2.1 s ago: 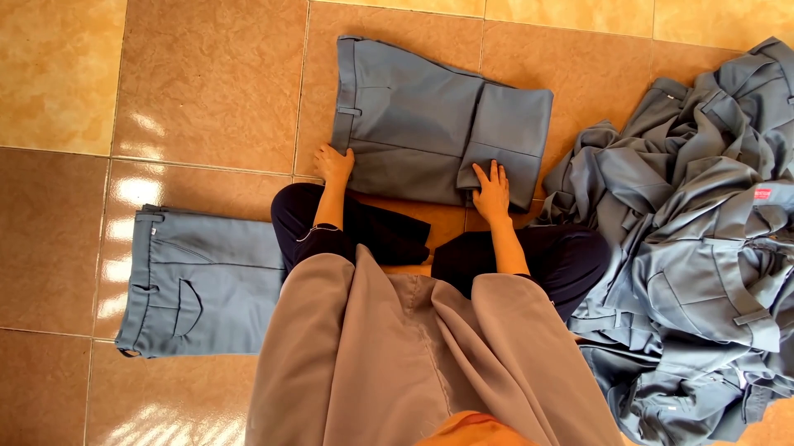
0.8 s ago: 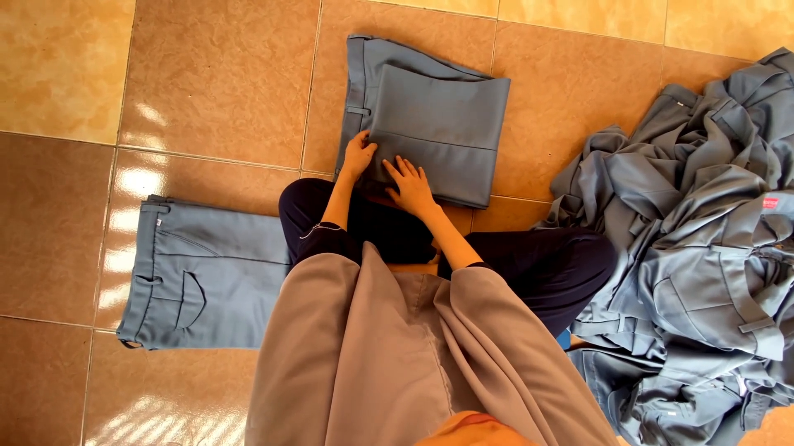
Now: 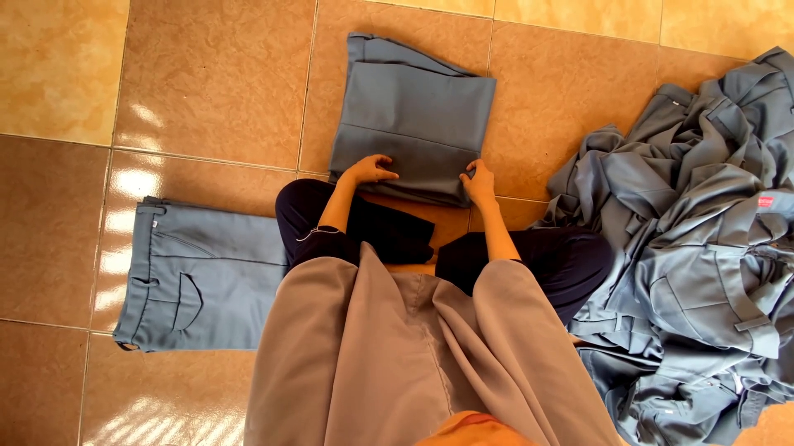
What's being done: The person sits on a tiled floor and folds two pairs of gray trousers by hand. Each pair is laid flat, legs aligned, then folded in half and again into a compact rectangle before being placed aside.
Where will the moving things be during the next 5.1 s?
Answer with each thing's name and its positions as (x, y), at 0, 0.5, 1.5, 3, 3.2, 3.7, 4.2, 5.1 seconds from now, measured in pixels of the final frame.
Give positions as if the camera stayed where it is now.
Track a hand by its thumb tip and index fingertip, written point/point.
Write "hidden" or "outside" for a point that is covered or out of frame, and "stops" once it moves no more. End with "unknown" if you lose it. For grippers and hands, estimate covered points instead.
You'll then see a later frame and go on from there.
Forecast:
gray trousers: (413, 124) (429, 124) (438, 117) (437, 120) (437, 119) (436, 128) (437, 129) (507, 117)
left hand: (400, 179)/(391, 162) (390, 154)/(378, 150) (382, 157)/(364, 151) (375, 144)/(374, 152) (375, 139)/(369, 148) (368, 159)/(358, 165) (379, 158)/(368, 129) (488, 178)/(493, 157)
right hand: (459, 177)/(467, 170) (462, 190)/(457, 172) (478, 179)/(487, 171) (455, 188)/(458, 178) (461, 188)/(466, 181) (450, 189)/(460, 190) (474, 181)/(494, 180) (493, 120)/(515, 97)

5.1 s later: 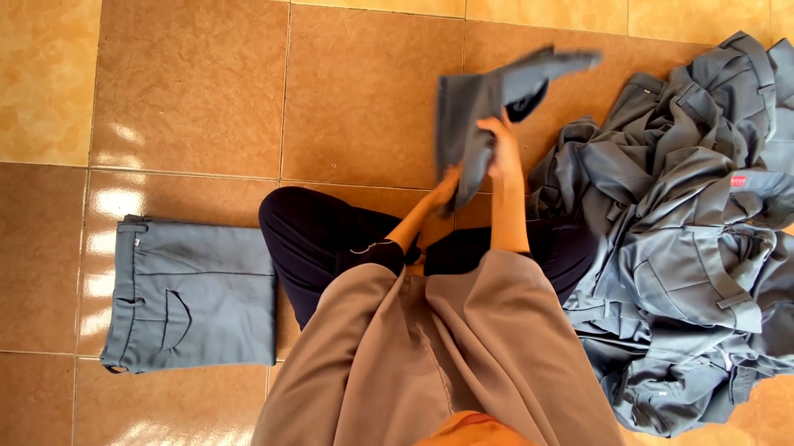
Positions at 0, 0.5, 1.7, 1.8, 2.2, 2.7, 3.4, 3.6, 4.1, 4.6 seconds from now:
gray trousers: (484, 114) (433, 129) (424, 143) stops
left hand: (471, 175)/(474, 155) (360, 150)/(361, 157) (384, 151)/(382, 139) (388, 142)/(387, 127) (393, 140)/(387, 112) (396, 135)/(386, 130) (399, 131)/(380, 112) (395, 132)/(392, 119) (376, 127)/(374, 82) (393, 153)/(390, 123)
right hand: (469, 117)/(490, 94) (362, 182)/(369, 164) (466, 189)/(486, 181) stops

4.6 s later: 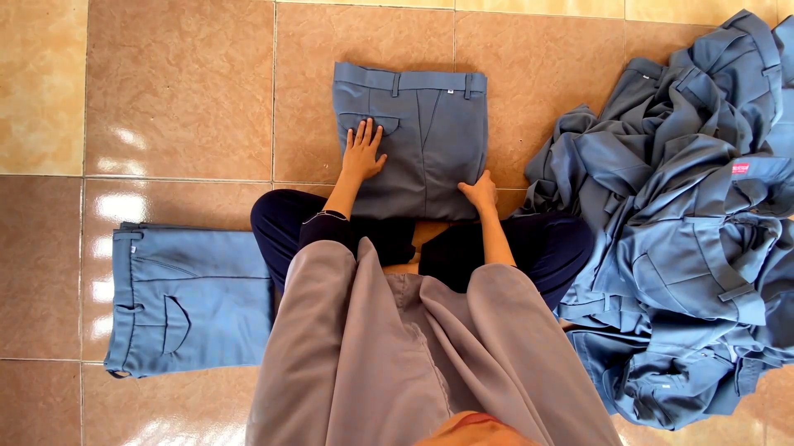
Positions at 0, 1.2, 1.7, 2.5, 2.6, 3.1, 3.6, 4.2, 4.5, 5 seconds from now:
left hand: (386, 156)/(381, 126) (345, 154)/(343, 154) (346, 139)/(342, 147) (355, 147)/(338, 141) (353, 148)/(339, 144) (378, 157)/(365, 153) (370, 145)/(356, 156) (372, 145)/(355, 156) (374, 144)/(362, 156) (360, 130)/(352, 141)
right hand: (460, 185)/(480, 175) (488, 155)/(490, 154) (482, 162)/(485, 163) (470, 167)/(481, 163) (472, 166)/(485, 163) (478, 164)/(480, 161) (460, 166)/(480, 165) (464, 151)/(468, 159) (464, 156)/(471, 161) (477, 135)/(480, 132)

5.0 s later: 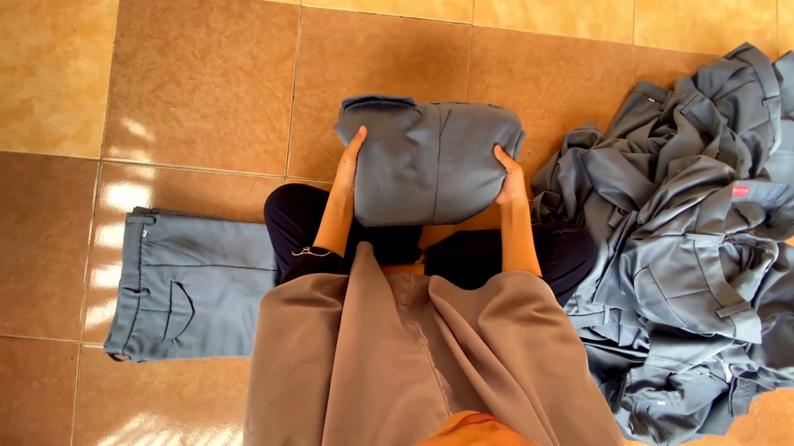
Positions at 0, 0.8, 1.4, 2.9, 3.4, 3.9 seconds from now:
gray trousers: (431, 155) (263, 192) (143, 304) (202, 292) (192, 298) (193, 298)
left hand: (383, 130)/(371, 141) (153, 235)/(167, 222) (101, 403)/(112, 391) (186, 342)/(192, 345) (214, 309)/(178, 321) (218, 306)/(180, 319)
right hand: (493, 144)/(495, 142) (346, 141)/(342, 123) (173, 232)/(176, 211) (254, 235)/(232, 216) (222, 282)/(202, 265) (221, 282)/(202, 265)

